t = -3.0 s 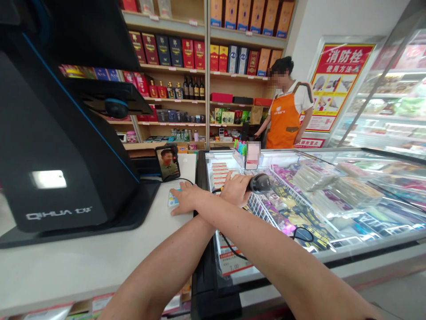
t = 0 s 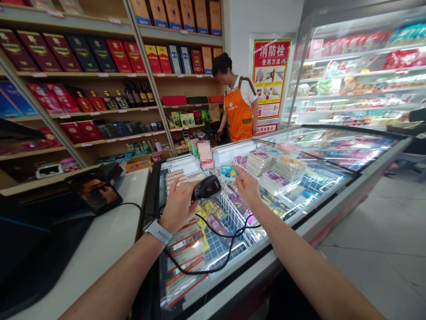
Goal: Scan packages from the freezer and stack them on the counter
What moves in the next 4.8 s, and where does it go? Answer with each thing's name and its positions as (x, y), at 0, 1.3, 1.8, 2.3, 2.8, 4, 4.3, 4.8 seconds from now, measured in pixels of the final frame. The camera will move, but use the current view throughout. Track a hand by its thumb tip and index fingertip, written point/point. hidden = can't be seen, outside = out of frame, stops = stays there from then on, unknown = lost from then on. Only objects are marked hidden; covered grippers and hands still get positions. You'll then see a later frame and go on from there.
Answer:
black corded barcode scanner: (206, 188) (206, 187) (206, 187) (206, 187) (205, 186) (202, 183) stops
left hand: (197, 197)/(202, 184) (197, 197)/(202, 183) (196, 198)/(203, 182) (196, 197)/(201, 183) (196, 196)/(200, 183) (195, 193)/(197, 179) stops
right hand: (238, 176)/(233, 167) (232, 179)/(233, 175) (235, 176)/(237, 176) (239, 176)/(241, 168) (238, 178)/(239, 169) (238, 180)/(238, 173) stops

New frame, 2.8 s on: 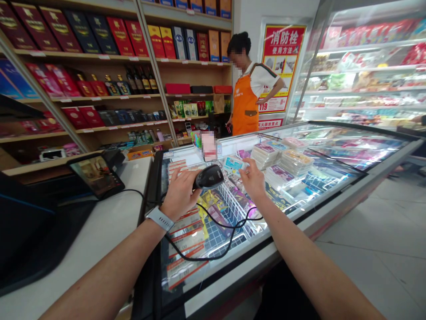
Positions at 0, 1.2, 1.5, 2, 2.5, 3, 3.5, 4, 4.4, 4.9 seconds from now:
small flat package with blue label: (235, 165) (234, 164) (233, 164) (232, 166) (231, 166) (231, 165) (232, 166) (267, 169) (277, 171) (280, 169)
right hand: (241, 170)/(243, 162) (241, 172)/(242, 166) (240, 173)/(241, 167) (239, 173)/(240, 168) (239, 173)/(240, 168) (239, 173)/(239, 167) (240, 171)/(241, 166) (274, 174)/(270, 168) (287, 180)/(281, 174) (286, 180)/(283, 172)

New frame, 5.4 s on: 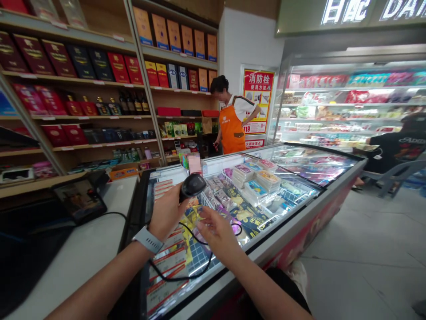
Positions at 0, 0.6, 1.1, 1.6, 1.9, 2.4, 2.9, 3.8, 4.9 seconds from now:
black corded barcode scanner: (191, 188) (240, 204) (311, 234) (297, 237) (291, 235) (291, 238) (283, 231) (260, 224) (240, 215)
small flat package with blue label: (256, 188) (256, 188) (256, 188) (256, 188) (256, 188) (254, 190) (243, 182) (193, 198) (191, 198)
left hand: (187, 197)/(185, 185) (242, 239)/(240, 203) (229, 222)/(228, 212) (242, 193)/(240, 178) (261, 203)/(259, 187) (258, 202)/(256, 196) (238, 196)/(241, 192) (195, 203)/(188, 205) (185, 206)/(184, 192)
right hand: (199, 223)/(201, 208) (237, 207)/(229, 199) (302, 231)/(290, 222) (288, 236)/(279, 232) (283, 236)/(274, 232) (282, 238)/(274, 233) (272, 235)/(269, 233) (250, 232)/(257, 243) (233, 223)/(239, 232)

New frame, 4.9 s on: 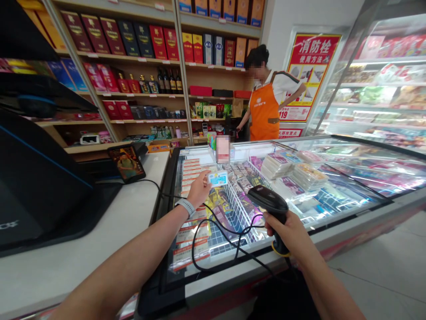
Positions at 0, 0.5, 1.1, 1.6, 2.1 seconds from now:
black corded barcode scanner: (271, 207) (265, 203) (252, 170) (232, 183) (235, 183)
small flat package with blue label: (217, 179) (215, 173) (209, 167) stops
left hand: (210, 185)/(211, 172) (209, 181)/(210, 167) (205, 175)/(201, 162) stops
right hand: (262, 214)/(267, 224) (259, 211)/(262, 215) (252, 182)/(251, 175) (235, 194)/(234, 187) (236, 193)/(235, 186)

